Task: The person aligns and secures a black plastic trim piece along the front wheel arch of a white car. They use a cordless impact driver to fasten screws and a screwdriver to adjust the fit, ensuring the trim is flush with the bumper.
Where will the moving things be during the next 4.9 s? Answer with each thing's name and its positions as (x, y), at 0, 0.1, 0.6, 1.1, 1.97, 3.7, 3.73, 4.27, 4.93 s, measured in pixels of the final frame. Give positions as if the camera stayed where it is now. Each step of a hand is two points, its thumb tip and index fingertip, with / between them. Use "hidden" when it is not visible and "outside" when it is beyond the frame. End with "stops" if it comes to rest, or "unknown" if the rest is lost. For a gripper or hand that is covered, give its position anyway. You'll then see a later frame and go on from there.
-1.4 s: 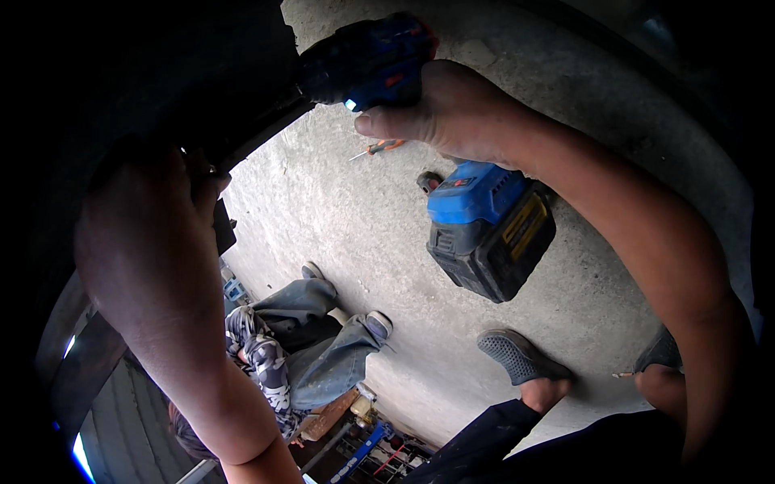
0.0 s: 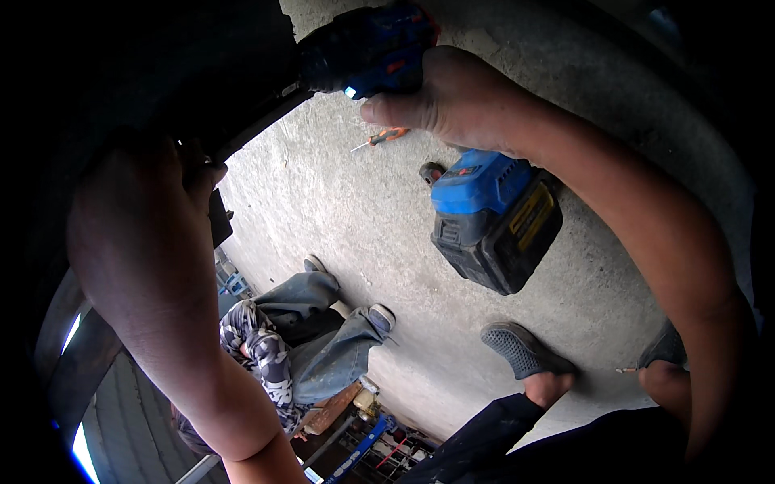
blue cordless impact driver: (443, 136) (438, 135) (436, 136) (450, 133) (437, 137) (445, 141) (439, 144) (425, 148) (497, 212)
black lower bumper panel: (216, 208) (215, 214) (212, 215) (214, 204) (210, 212) (210, 205) (208, 209) (219, 208) (155, 223)
left hand: (198, 176)/(167, 164) (197, 179)/(166, 165) (197, 169)/(166, 174) (196, 169)/(166, 180) (192, 177)/(165, 175) (197, 167)/(168, 161) (197, 166)/(168, 159) (197, 172)/(174, 153) (320, 265)/(276, 259)
right hand: (350, 130)/(395, 111) (348, 129)/(391, 112) (345, 131)/(387, 112) (346, 137)/(381, 107) (345, 131)/(383, 104) (347, 130)/(376, 105) (343, 129)/(372, 104) (334, 138)/(367, 104) (456, 189)/(501, 176)

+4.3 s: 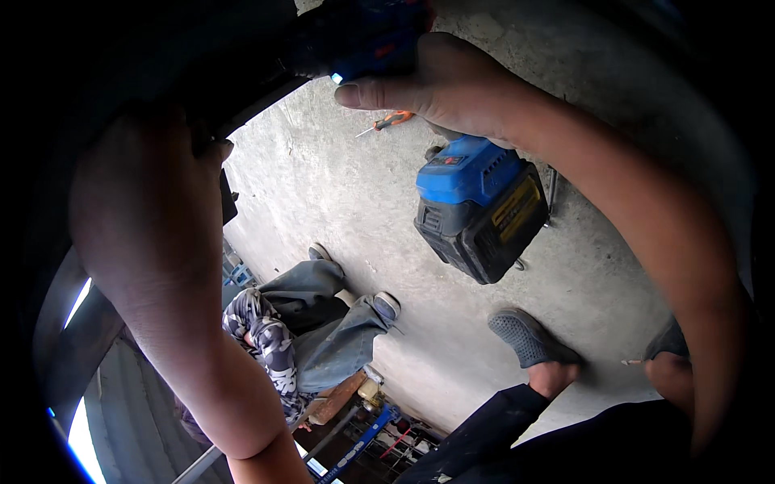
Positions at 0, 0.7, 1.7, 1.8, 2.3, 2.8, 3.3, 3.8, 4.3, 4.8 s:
blue cordless impact driver: (436, 121) (512, 188) (514, 199) stops
hooked pry tool with black and red handle: (436, 156) (436, 156) (436, 156) (436, 156) (436, 156) (436, 156) (446, 238) (264, 96) hidden (65, 123)
black lower bumper panel: (224, 188) (158, 204) (158, 204) (158, 204) (158, 204) (158, 204) (158, 204) (164, 159) (156, 211) (161, 210)
left hand: (201, 147)/(178, 128) (324, 241)/(279, 235) (338, 336)/(293, 288) (309, 297)/(265, 236) (393, 227)/(341, 143) (323, 317)/(314, 324) (336, 341)/(315, 322) (143, 257)/(154, 215) (92, 213)/(122, 213) (105, 218)/(124, 221)
right hand: (342, 112)/(377, 82) (466, 172)/(512, 161) outside/(294, 11) outside/(295, 7) outside (383, 37)/(393, 31) (470, 212)/(473, 201) (391, 62)/(386, 48) (281, 61)/(325, 33) (277, 55)/(322, 23)

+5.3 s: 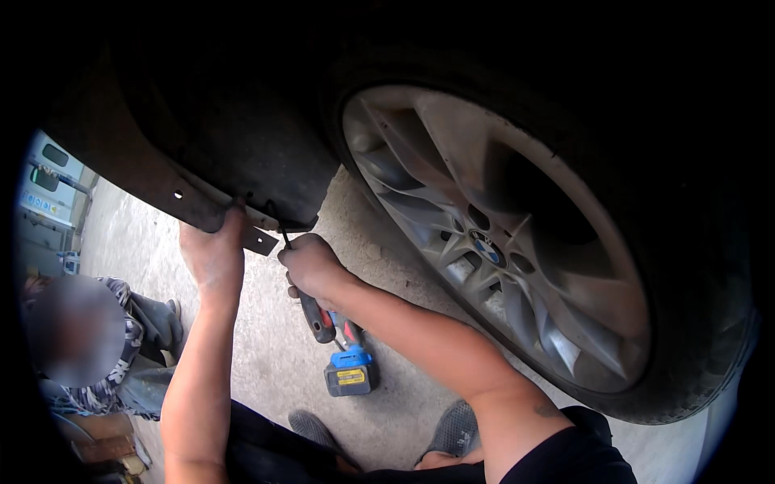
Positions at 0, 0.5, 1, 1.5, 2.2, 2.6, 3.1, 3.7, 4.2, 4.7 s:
hooked pry tool with black and red handle: (297, 269) (284, 278) (281, 279) (272, 277) (336, 257) (353, 227) (359, 229) (346, 241) (353, 242) (349, 250)
black lower bumper panel: (179, 191) (182, 193) (179, 195) (181, 190) (189, 190) (204, 190) (208, 194) (210, 191) (215, 183) (223, 183)
left hand: (237, 201)/(223, 202) (237, 201)/(222, 202) (235, 201)/(218, 202) (237, 197)/(219, 201) (240, 194)/(220, 197) (245, 195)/(226, 196) (246, 201)/(220, 197) (245, 200)/(222, 196) (254, 198)/(230, 194) (281, 221)/(268, 203)
right hand: (281, 254)/(283, 263) (273, 257)/(273, 270) (272, 262)/(271, 277) (266, 260)/(265, 272) (329, 261)/(337, 262) (367, 232)/(365, 233) (368, 240)/(365, 227) (341, 248)/(345, 244) (356, 250)/(357, 246) (358, 257)/(359, 256)

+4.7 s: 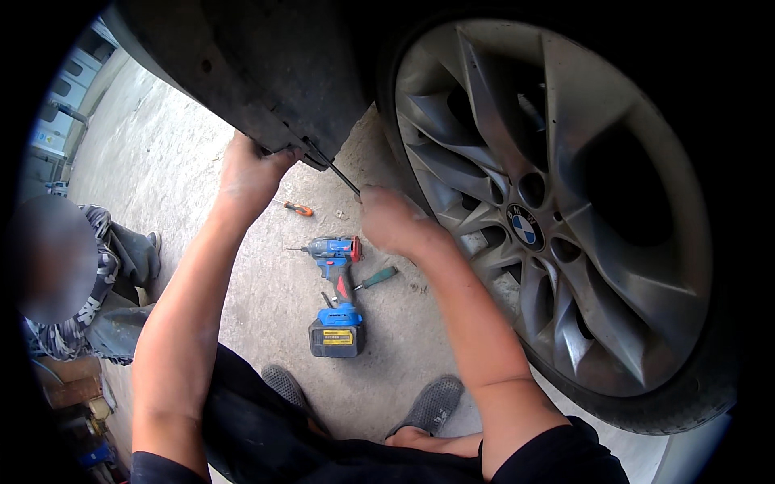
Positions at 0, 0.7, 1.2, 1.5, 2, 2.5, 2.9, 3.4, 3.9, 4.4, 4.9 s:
hooked pry tool with black and red handle: (363, 198) (367, 185) (372, 230) stops
black plastic wheel arch trim: hidden hidden outside (183, 31) (257, 31) (255, 35) (205, 39) outside hidden hidden outside
black lower bumper panel: (236, 103) (246, 103) (277, 125) (268, 124) (274, 132) stops
left hand: (296, 153)/(283, 132) (291, 160)/(280, 142) (296, 156)/(262, 130) (306, 160)/(286, 144) (312, 147)/(363, 158) (294, 140)/(328, 115) (286, 137)/(316, 108) (294, 140)/(318, 109) (267, 128)/(302, 97) (270, 127)/(299, 95) (303, 146)/(335, 120)
right hand: (371, 208)/(371, 208) (350, 192)/(347, 201) (312, 165)/(317, 126) (291, 141)/(305, 129) (293, 142)/(309, 120) (275, 125)/(305, 75) (251, 120)/(292, 68) (236, 63)/(293, 4) (182, 31)/outside unknown

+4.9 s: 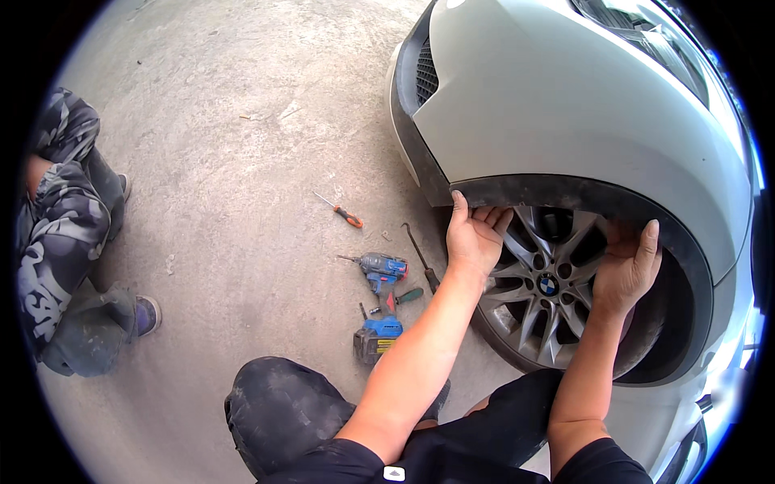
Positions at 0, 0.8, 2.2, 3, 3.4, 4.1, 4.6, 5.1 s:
black plastic wheel arch trim: (624, 206) (610, 196) (618, 235) (578, 222) (579, 224) (580, 216) (572, 209) (562, 206)
left hand: (451, 191)/(482, 188) (445, 198)/(475, 196) (447, 216)/(473, 214) (461, 198)/(486, 205) (462, 199)/(484, 208) (440, 198)/(461, 194) (446, 191)/(462, 202) (445, 191)/(463, 200)
right hand: (654, 226)/(645, 202) (499, 201)/(504, 207) (590, 213)/(582, 200) (602, 218)/(589, 200) (600, 222)/(592, 202) (480, 197)/(494, 190) (479, 196)/(495, 184) (473, 192)/(487, 186)

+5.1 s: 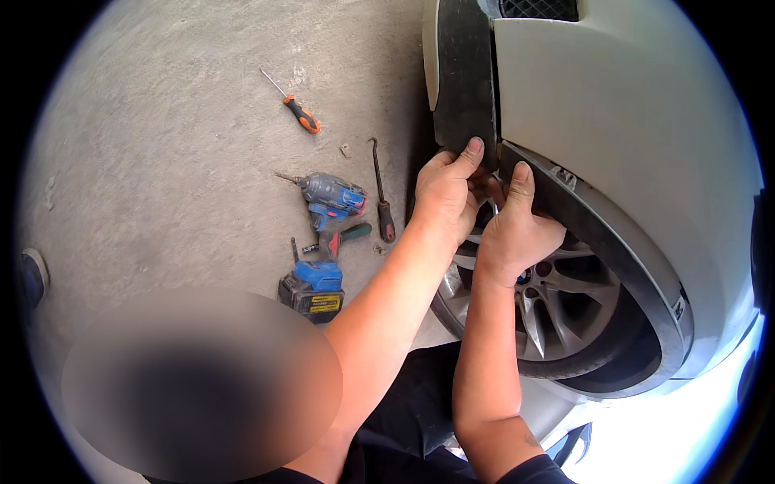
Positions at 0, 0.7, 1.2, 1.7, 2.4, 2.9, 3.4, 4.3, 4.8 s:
black plastic wheel arch trim: (624, 254) (634, 249) (635, 250) (631, 245) (642, 254) (638, 251) (646, 252) (652, 256) (650, 246)
black lower bumper panel: (465, 79) (467, 88) (466, 87) (466, 87) (466, 87) (467, 88) (467, 83) (464, 55) (465, 61)
left hand: (473, 134)/(484, 151) (506, 133)/(520, 134) (517, 164)/(520, 150) (514, 172)/(516, 195) unknown
right hand: (525, 164)/(537, 160) (568, 177)/(607, 172) (566, 178)/(601, 165) (523, 187)/(549, 173) (520, 177)/(543, 161) (516, 177)/(541, 160) (519, 172)/(551, 154) (569, 175)/(570, 154) (596, 167)/(553, 167)

